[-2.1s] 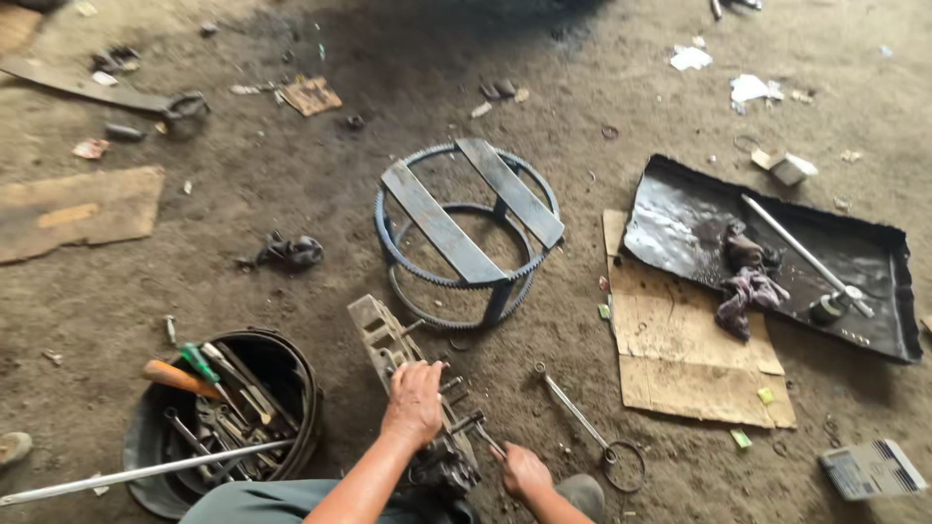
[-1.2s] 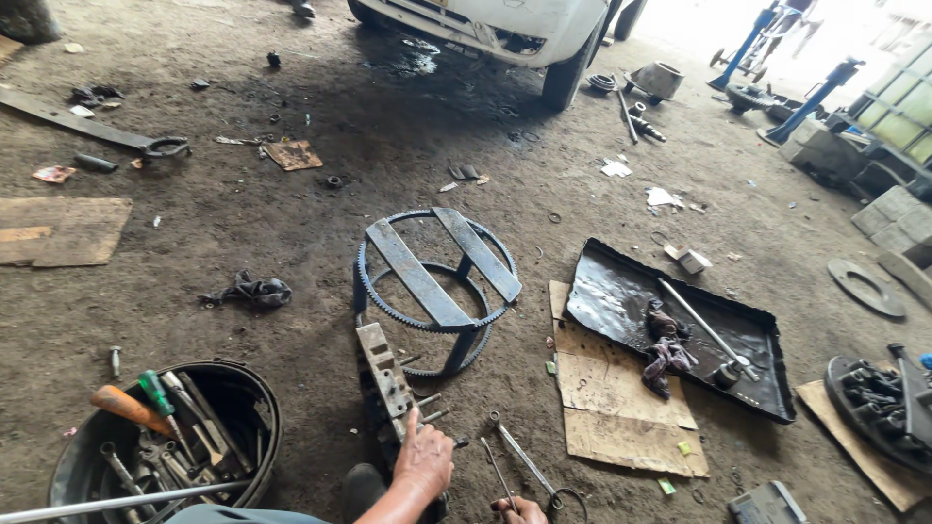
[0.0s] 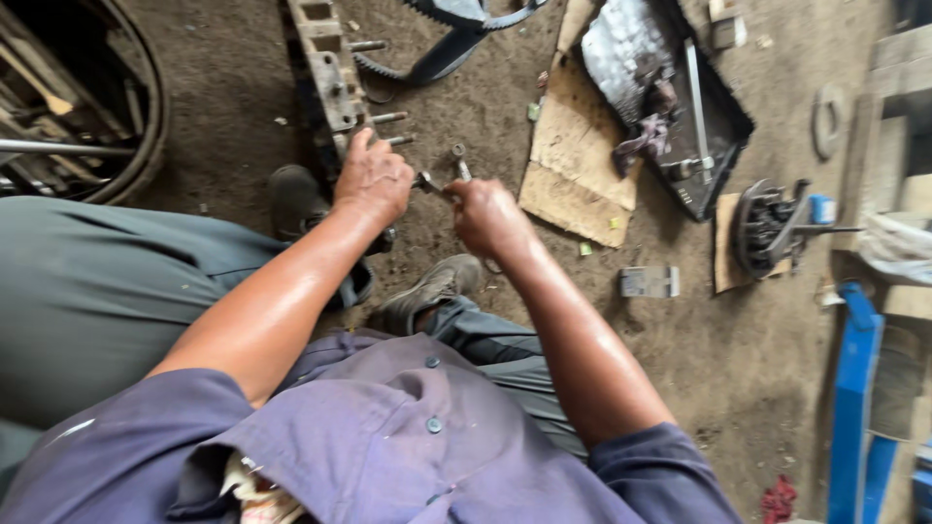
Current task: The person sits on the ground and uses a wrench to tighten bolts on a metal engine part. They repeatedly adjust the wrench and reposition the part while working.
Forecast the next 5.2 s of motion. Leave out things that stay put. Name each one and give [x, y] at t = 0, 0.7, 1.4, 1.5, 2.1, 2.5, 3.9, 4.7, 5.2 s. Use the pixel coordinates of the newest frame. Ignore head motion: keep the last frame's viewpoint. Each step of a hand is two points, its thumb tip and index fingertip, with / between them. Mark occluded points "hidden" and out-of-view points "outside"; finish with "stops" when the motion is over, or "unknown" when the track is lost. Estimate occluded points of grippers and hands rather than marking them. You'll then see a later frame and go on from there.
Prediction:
metal engine cylinder head: [341, 109] [329, 116] [319, 103] [323, 101] [324, 101] [326, 109] [294, 114] [281, 113] [288, 105]
steel combination wrench: [444, 194] [420, 219] [443, 227] [450, 216] [425, 182] hidden [418, 240] [405, 214] [435, 221]
left hand: [399, 177]/[399, 182] [394, 207]/[389, 191] [390, 192]/[376, 182] [392, 193]/[379, 183] [395, 191]/[385, 181] [393, 190]/[385, 182] [373, 192]/[367, 177] [360, 192]/[355, 182] [378, 187]/[374, 172]
right hand: [460, 202]/[447, 186] [416, 239]/[423, 230] [448, 252]/[447, 238] [462, 246]/[459, 215] [447, 182]/[450, 191] [419, 163]/[416, 154] [415, 261]/[418, 260] [386, 228]/[370, 229] [423, 248]/[422, 236]

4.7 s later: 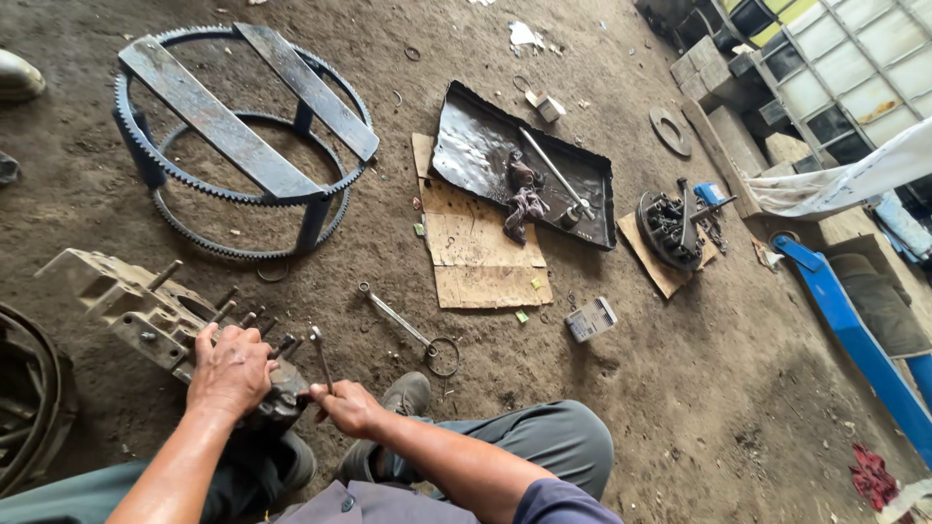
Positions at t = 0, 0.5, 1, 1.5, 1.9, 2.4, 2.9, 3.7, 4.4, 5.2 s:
metal engine cylinder head: [175, 332] [180, 323] [200, 322] [196, 319] [191, 314] [177, 289] [191, 317] [210, 313] [226, 320] [202, 315]
steel combination wrench: [323, 365] [359, 359] [353, 336] [315, 333] [325, 358] [335, 381] [343, 401] [322, 330] [322, 353] [323, 374]
left hand: [273, 365]/[266, 359] [287, 354]/[282, 342] [298, 347]/[295, 350] [298, 348]/[297, 348] [286, 360]/[297, 340] [306, 334]/[298, 323] [298, 350]/[283, 355] [299, 343]/[304, 347] [300, 355]/[304, 356] [299, 365]/[288, 353]
right hand: [307, 387]/[297, 394] [356, 388]/[353, 377] [372, 346]/[362, 331] [338, 326]/[343, 335] [299, 367]/[303, 352] [325, 346]/[330, 348] [331, 386]/[341, 389] [343, 330]/[350, 335] [334, 351]/[342, 356] [316, 373]/[326, 382]

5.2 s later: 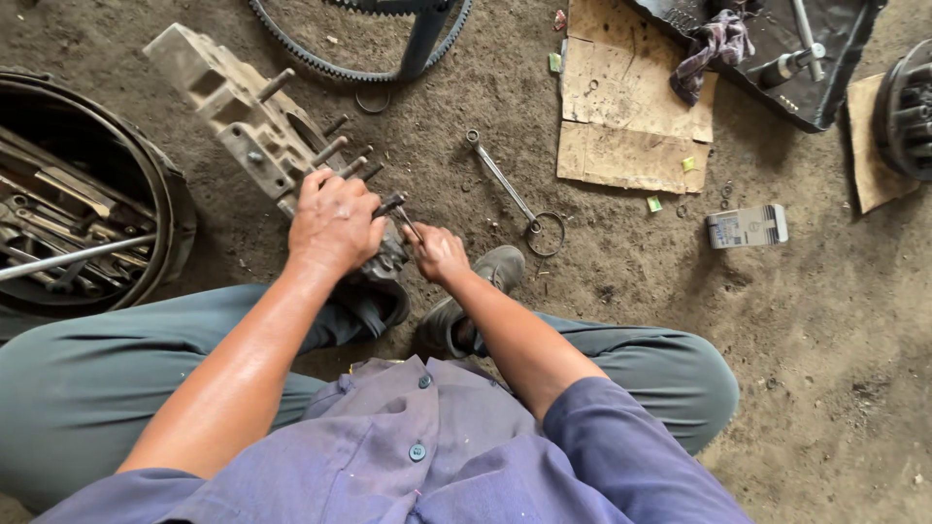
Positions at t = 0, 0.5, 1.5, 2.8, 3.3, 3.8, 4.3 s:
metal engine cylinder head: [284, 148] [292, 150] [309, 158] [309, 155] [304, 155] [306, 158] [311, 166]
steel combination wrench: [412, 229] [467, 219] [408, 202] [473, 226] [412, 203] [418, 198] [440, 238]
left hand: [386, 224]/[375, 208] [397, 205]/[383, 201] [390, 209]/[386, 208] [400, 194]/[393, 195] [386, 196]/[390, 201] [388, 196]/[391, 197] [396, 228]/[387, 210]
right hand: [404, 227]/[414, 236] [477, 241]/[467, 209] [435, 229]/[454, 241] [491, 262]/[480, 231] [440, 214]/[434, 212] [444, 218]/[445, 214] [446, 267]/[452, 254]

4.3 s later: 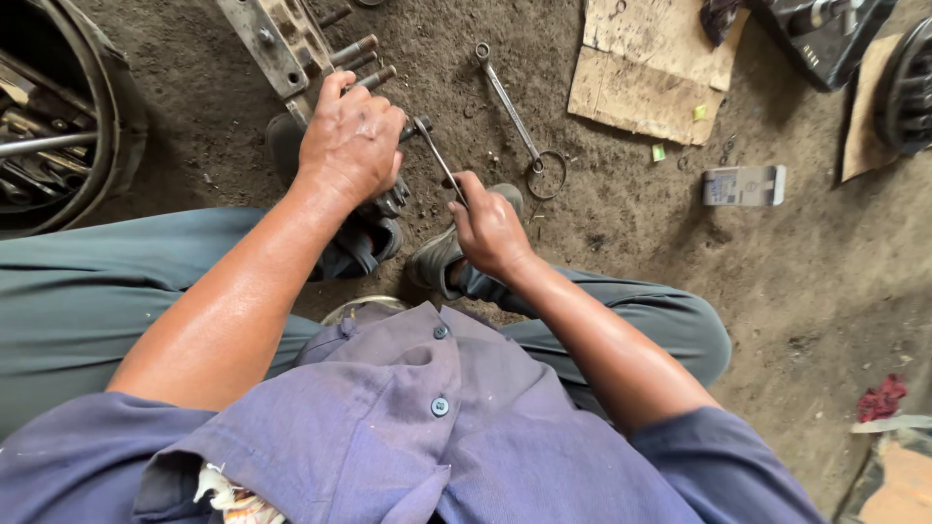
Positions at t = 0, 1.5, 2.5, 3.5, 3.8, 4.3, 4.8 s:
metal engine cylinder head: [299, 65] [303, 58] [320, 84] [312, 41] [294, 17] [307, 40] [315, 54]
steel combination wrench: [446, 169] [428, 117] [430, 155] [442, 135] [429, 113] [427, 116] [421, 136]
left hand: [396, 153]/[387, 131] [340, 55]/outside [330, 72]/[197, 7] [354, 55]/outside [354, 52]/outside [344, 56]/outside [341, 63]/outside
right hand: [451, 203]/[458, 188] [461, 123]/[453, 134] [429, 172]/[431, 147] [463, 157]/[454, 132] [468, 106]/[474, 124] [453, 135]/[451, 127] [409, 137]/[417, 149]

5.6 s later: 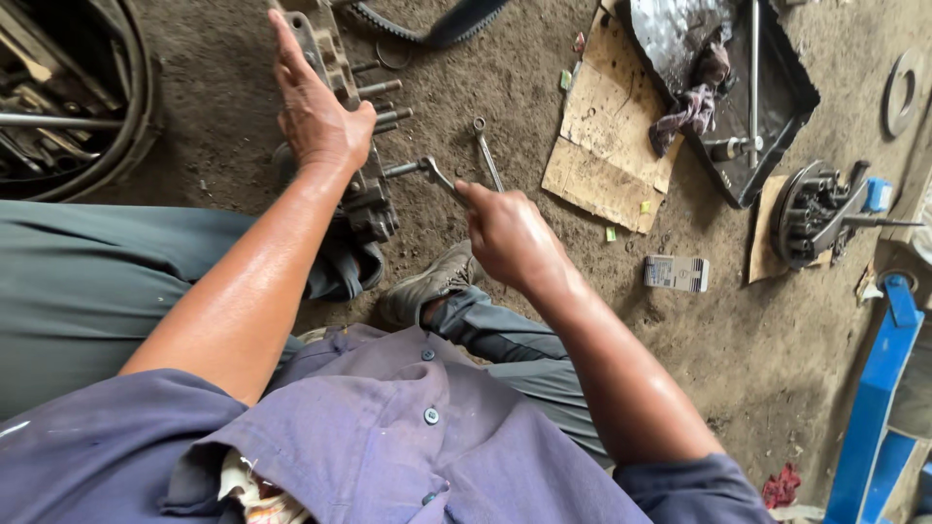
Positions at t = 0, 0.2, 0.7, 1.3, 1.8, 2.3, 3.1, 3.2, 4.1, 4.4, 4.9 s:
metal engine cylinder head: [338, 95] [338, 87] [344, 105] [342, 103] [340, 98] [341, 98] [345, 99] [339, 95] [340, 87] [344, 90] [350, 112]
steel combination wrench: [451, 189] [442, 175] [433, 178] [410, 180] [467, 232] [441, 178] [421, 183] [423, 183] [445, 186] [450, 181] [438, 202]
right hand: [473, 207]/[458, 192] [470, 189]/[458, 188] [435, 211]/[456, 226] [403, 179]/[411, 178] [467, 252]/[467, 234] [468, 180]/[456, 185] [407, 183]/[404, 185] [411, 196]/[410, 184] [464, 206]/[457, 187] [465, 189]/[461, 183] [445, 244]/[456, 239]

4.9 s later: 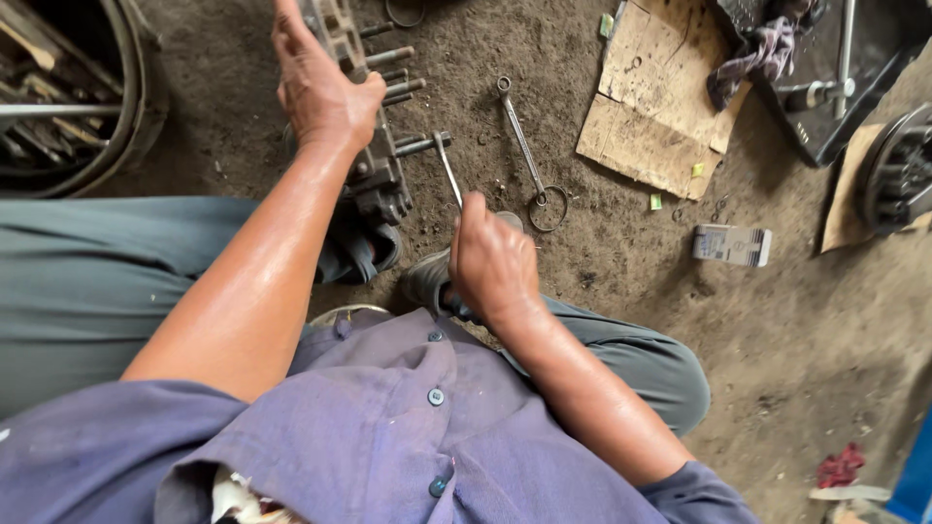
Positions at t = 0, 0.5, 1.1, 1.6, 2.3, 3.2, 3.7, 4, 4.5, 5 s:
metal engine cylinder head: [357, 80] [335, 45] [336, 39] [338, 45] [353, 61] [354, 49] [357, 44] [354, 44] [353, 56] [325, 53]
steel combination wrench: [451, 178] [433, 160] [485, 196] [454, 160] [447, 138] [452, 194] [488, 163] [466, 154] [460, 160] [425, 168]
left hand: [374, 77]/outside [362, 67]/outside [371, 73]/outside [375, 70]/outside [366, 73]/outside [380, 72]/outside [388, 66]/outside [395, 64]/outside [381, 72]/outside [352, 68]/outside
right hand: [460, 224]/[472, 218] [422, 166]/[430, 172] [502, 226]/[498, 201] [473, 181]/[467, 157] [466, 167]/[479, 191] [441, 201]/[452, 211] [500, 206]/[499, 160] [489, 166]/[479, 162] [459, 188]/[468, 176] [421, 175]/[422, 172]

